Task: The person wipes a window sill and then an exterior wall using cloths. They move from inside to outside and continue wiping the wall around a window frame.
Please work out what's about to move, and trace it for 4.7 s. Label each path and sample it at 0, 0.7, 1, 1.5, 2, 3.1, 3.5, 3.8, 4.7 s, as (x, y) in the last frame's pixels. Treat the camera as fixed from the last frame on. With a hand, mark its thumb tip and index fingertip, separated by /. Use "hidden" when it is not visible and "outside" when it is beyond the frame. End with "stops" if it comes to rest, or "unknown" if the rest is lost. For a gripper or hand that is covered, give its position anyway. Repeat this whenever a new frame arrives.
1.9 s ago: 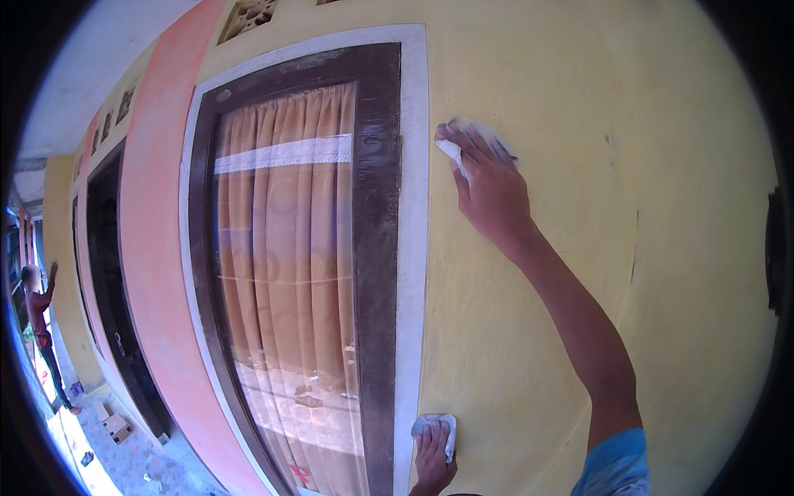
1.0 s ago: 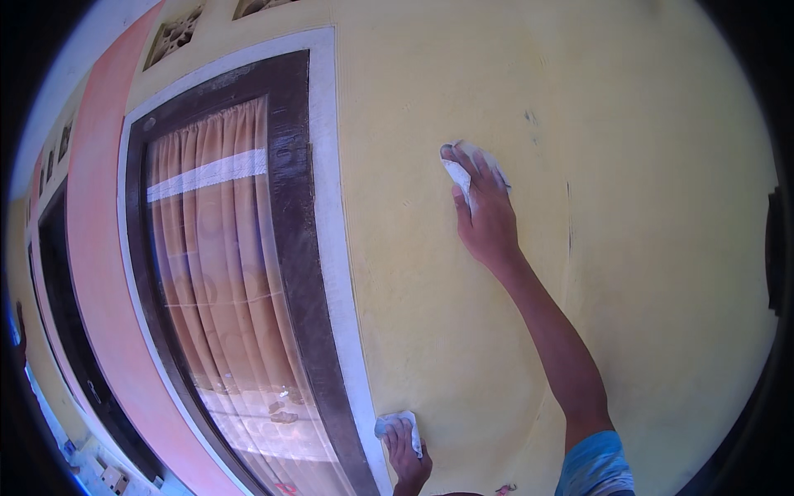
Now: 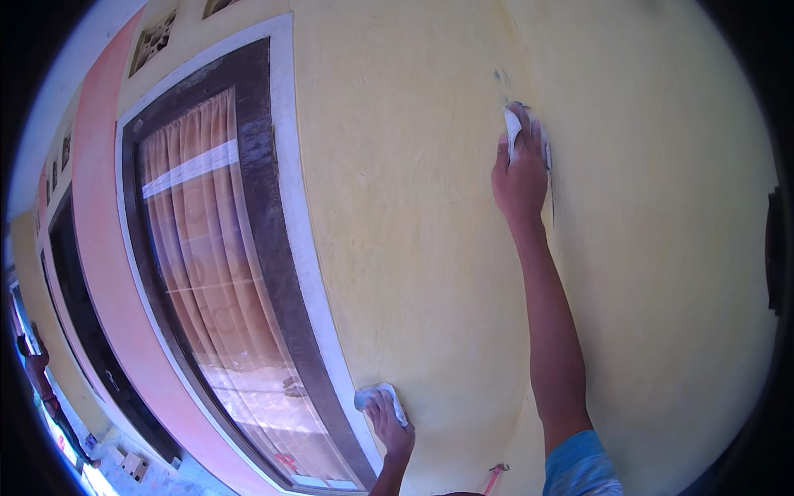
white cloth: (521, 133) (515, 154) (516, 126) (516, 117) (542, 108) (547, 88) (565, 147) (546, 94) (551, 86)
white cloth: (380, 402) (368, 383) (368, 383) (371, 388) (384, 397) (397, 409) (413, 411) stops
left hand: (401, 409)/(382, 392) (390, 393)/(373, 374) (388, 392)/(372, 375) (393, 397)/(375, 380) (409, 406)/(389, 387) (421, 416)/(403, 398) (429, 420)/(417, 401) (420, 423)/(411, 402) (423, 421)/(420, 403)
right hand: (508, 145)/(516, 115) (503, 165)/(514, 135) (505, 139)/(513, 112) (503, 126)/(514, 99) (529, 115)/(534, 85) (536, 101)/(542, 74) (550, 149)/(560, 120) (533, 106)/(549, 94) (539, 96)/(556, 93)

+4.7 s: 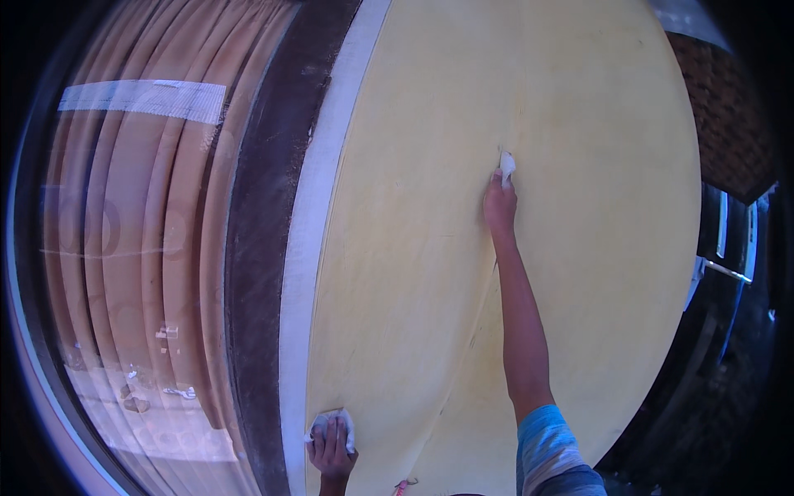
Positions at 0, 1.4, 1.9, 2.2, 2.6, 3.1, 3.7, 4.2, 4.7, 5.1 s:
white cloth: (506, 166) (486, 314) (466, 360) (450, 356) (410, 390) (366, 411) (360, 439) stops
white cloth: (331, 430) (342, 432) (327, 427) (320, 425) (339, 416) (340, 416) (340, 416) (335, 423) stops
broom with pink handle: (401, 489) (401, 489) (401, 489) (401, 489) (401, 489) (401, 489) (401, 489) outside outside outside
left hand: (345, 438)/(338, 420) (353, 439)/(349, 421) (343, 434)/(330, 417) (344, 434)/(323, 415) (364, 433)/(339, 409) unknown
right hand: (497, 171)/(503, 171) (476, 315)/(491, 299) (459, 360)/(471, 342) (442, 357)/(456, 337) (398, 396)/(413, 374) (349, 420)/(361, 397) (357, 464)/(361, 450) outside outside outside

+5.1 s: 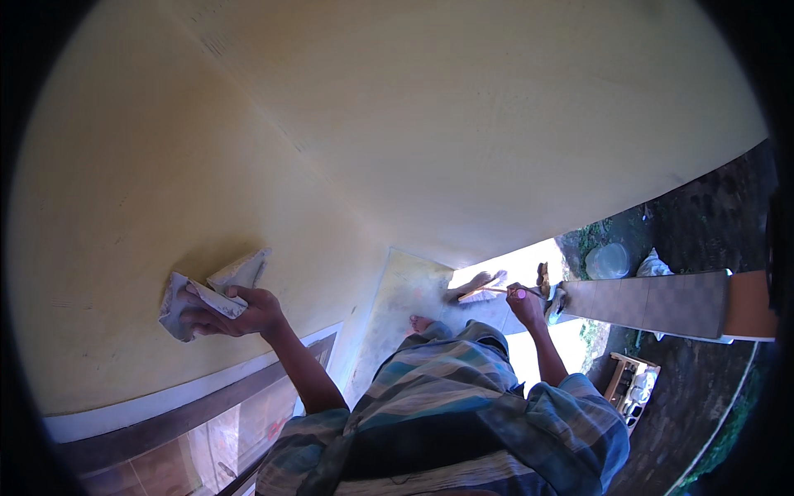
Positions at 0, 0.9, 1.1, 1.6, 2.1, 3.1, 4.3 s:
broom with pink handle: (496, 290) (480, 271) (480, 271) (479, 270) (484, 270) (476, 273) (493, 270)
right hand: (510, 292)/(510, 289) (488, 249)/(491, 229) (489, 248)/(492, 229) (490, 236)/(494, 224) (501, 232)/(506, 230) (496, 231)/(496, 220) (491, 238)/(497, 219)

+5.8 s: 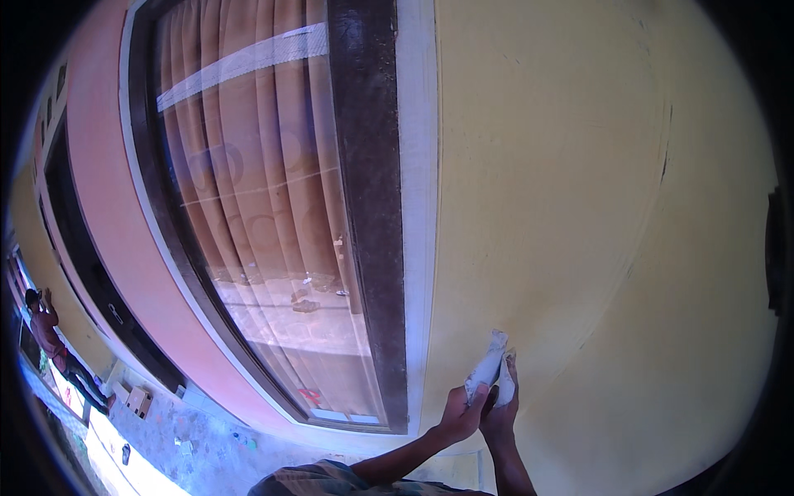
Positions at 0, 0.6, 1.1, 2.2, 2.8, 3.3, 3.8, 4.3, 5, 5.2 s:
white cloth: (506, 378) (541, 231) (530, 169) (488, 106) (467, 154) (471, 124) (464, 165) (499, 127) (504, 139) (512, 70)
white cloth: (488, 365) (441, 337) (437, 337) (436, 334) (443, 333) (444, 335) (446, 331) (450, 337) (457, 334) (450, 337)
left hand: (488, 393)/(486, 385) (447, 352)/(446, 331) (445, 351)/(443, 330) (445, 351)/(443, 327) (451, 351)/(449, 326) (451, 353)/(449, 326) (457, 348)/(452, 322) (458, 353)/(457, 327) stops
right hand: (487, 382)/(504, 359) (528, 248)/(540, 210) (518, 196)/(520, 150) (478, 136)/(468, 87) (464, 185)/(439, 143) (466, 141)/(446, 105) (470, 163)/(451, 119) (495, 152)/(477, 110) (499, 153)/(481, 113) (500, 95)/(496, 45)

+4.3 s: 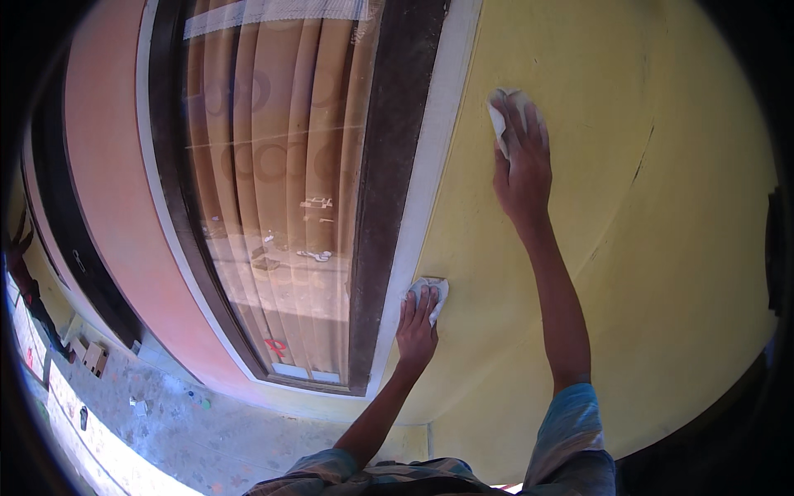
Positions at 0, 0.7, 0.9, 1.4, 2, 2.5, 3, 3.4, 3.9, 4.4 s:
white cloth: (512, 122) (514, 132) (535, 80) (499, 67) (588, 86) (544, 246) (509, 287) (502, 303) (495, 307) (496, 306)
white cloth: (426, 299) (431, 297) (424, 299) (417, 300) (416, 278) (481, 42) (494, 21) outside outside outside
left hand: (430, 315)/(433, 290) (433, 316)/(435, 291) (431, 316)/(431, 292) (425, 316)/(425, 293) (429, 298)/(424, 271) (490, 84)/(496, 43) (498, 59)/(507, 23) (500, 34)/outside (497, 30)/outside (500, 29)/outside
right hand: (503, 141)/(499, 103) (506, 142)/(501, 106) (519, 96)/(530, 57) (477, 93)/(480, 46) (579, 92)/(586, 67) (536, 251)/(542, 230) (499, 295)/(508, 278) (494, 310)/(503, 293) (486, 312)/(498, 297) (485, 312)/(500, 297)

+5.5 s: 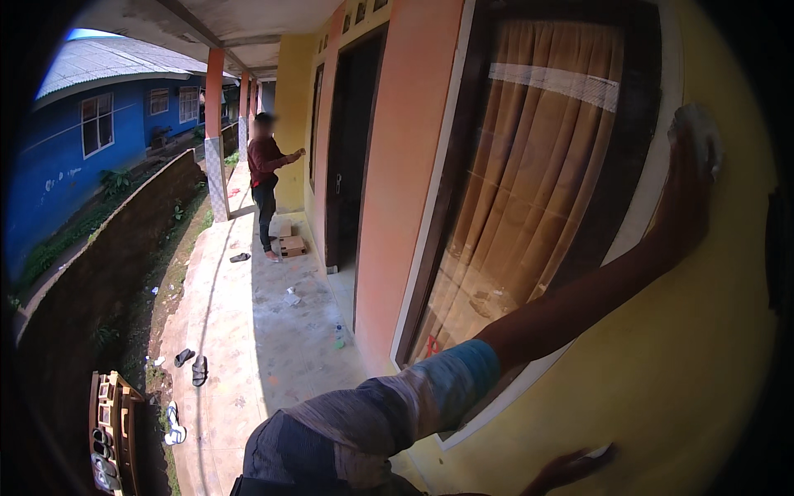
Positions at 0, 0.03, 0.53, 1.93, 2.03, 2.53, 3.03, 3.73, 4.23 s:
white cloth: (599, 451) (599, 452) (601, 460) (600, 450) (600, 448) (605, 454) (641, 420) (730, 225) (704, 186)
white cloth: (697, 139) (695, 153) (693, 176) (688, 181) (688, 188) (703, 166) (594, 361) (556, 405) (554, 406)
left hand: (700, 185)/(701, 137) (697, 198)/(700, 151) (687, 221)/(703, 175) (685, 226)/(697, 176) (685, 230)/(698, 184) (695, 221)/(714, 177) (582, 385)/(606, 356) (550, 426)/(565, 403) (548, 426)/(564, 403)
right hand: (589, 447)/(613, 447) (589, 447)/(613, 447) (593, 456)/(615, 454) (589, 453)/(611, 448) (590, 452)/(612, 447) (598, 451)/(621, 447) (635, 417)/(660, 404) (712, 252)/(716, 212) (690, 207)/(690, 163)

